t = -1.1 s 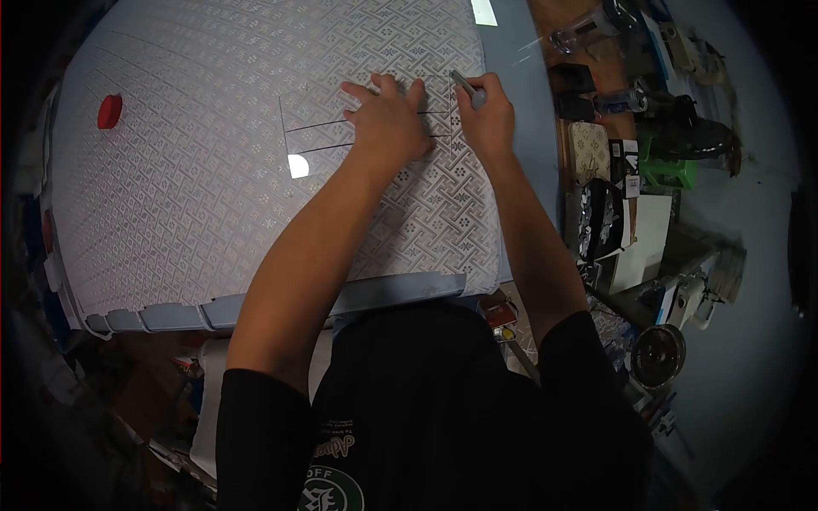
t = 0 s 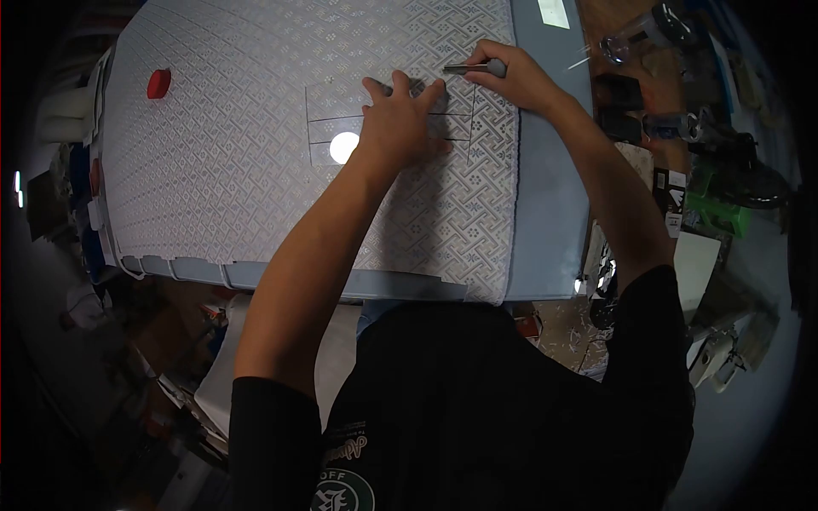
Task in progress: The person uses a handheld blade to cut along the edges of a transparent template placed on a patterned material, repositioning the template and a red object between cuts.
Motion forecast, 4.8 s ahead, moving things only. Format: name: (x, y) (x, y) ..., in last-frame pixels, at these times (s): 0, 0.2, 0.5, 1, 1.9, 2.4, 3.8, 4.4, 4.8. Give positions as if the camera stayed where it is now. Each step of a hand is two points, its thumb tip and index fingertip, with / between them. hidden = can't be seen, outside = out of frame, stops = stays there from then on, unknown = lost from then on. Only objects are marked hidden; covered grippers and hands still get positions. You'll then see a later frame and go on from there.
gray handheld blade: (476, 68) (475, 72) (461, 76) (457, 81) (344, 64) (344, 63) (489, 148) (490, 167) (488, 168)
left hand: (442, 148)/(440, 85) (439, 147)/(438, 83) (444, 147)/(437, 81) (444, 144)/(415, 79) (439, 148)/(410, 78) (443, 147)/(408, 83) (433, 145)/(384, 80) (431, 146)/(376, 81) (429, 146)/(377, 83)
right hand: (468, 78)/(471, 67) (461, 77)/(472, 70) (447, 79)/(463, 72) (446, 79)/(462, 75) (345, 74)/(342, 62) (343, 73)/(340, 62) (486, 154)/(484, 142) (484, 174)/(484, 164) (483, 173)/(483, 165)

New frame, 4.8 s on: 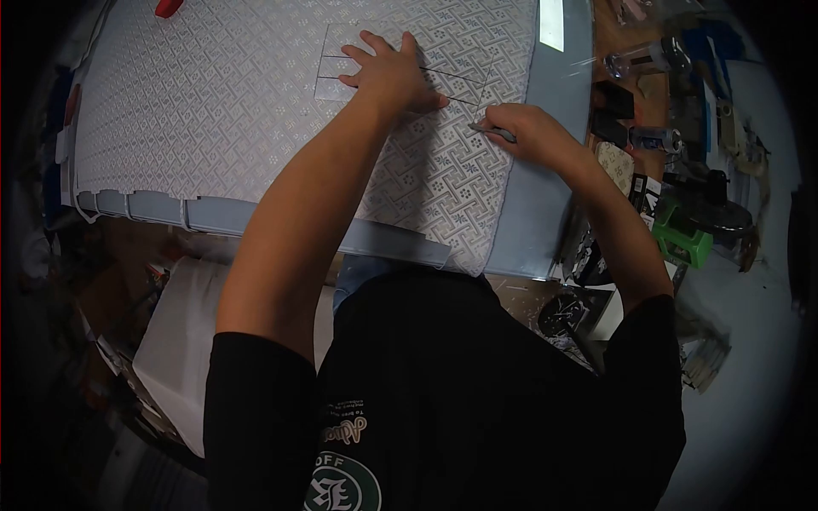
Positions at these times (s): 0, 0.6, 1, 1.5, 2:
gray handheld blade: (495, 132) (449, 120) (393, 108) (335, 102) (337, 105)
left hand: (439, 103)/(403, 35) (403, 95)/(407, 38) (356, 84)/(372, 41) (348, 78)/(383, 34) (350, 77)/(383, 34)
right hand: (488, 136)/(490, 128) (441, 124)/(444, 116) (394, 113)/(395, 103) (343, 106)/(332, 96) (341, 113)/(335, 102)

